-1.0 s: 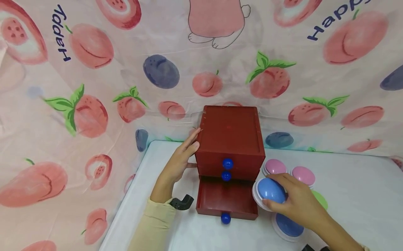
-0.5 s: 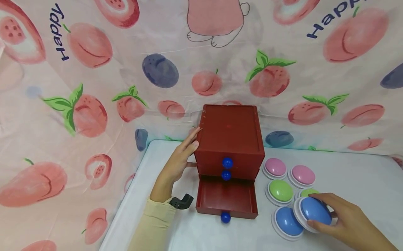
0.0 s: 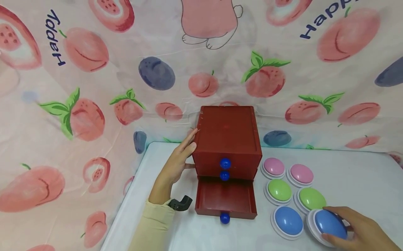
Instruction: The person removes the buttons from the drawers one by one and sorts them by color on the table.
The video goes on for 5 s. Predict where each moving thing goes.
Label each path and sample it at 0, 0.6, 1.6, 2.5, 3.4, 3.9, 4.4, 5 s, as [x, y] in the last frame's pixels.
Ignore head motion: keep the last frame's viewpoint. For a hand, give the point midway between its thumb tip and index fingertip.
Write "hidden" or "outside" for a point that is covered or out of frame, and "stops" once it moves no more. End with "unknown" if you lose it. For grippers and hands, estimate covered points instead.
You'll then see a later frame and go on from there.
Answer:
dark red drawer with blue knob: [225, 199] [225, 199] [225, 199] [225, 199] [225, 199] [225, 198] [225, 187] [224, 185]
right hand: [322, 222] [317, 229] [313, 225] [280, 212] [239, 212] [239, 210] [238, 195] [229, 200]

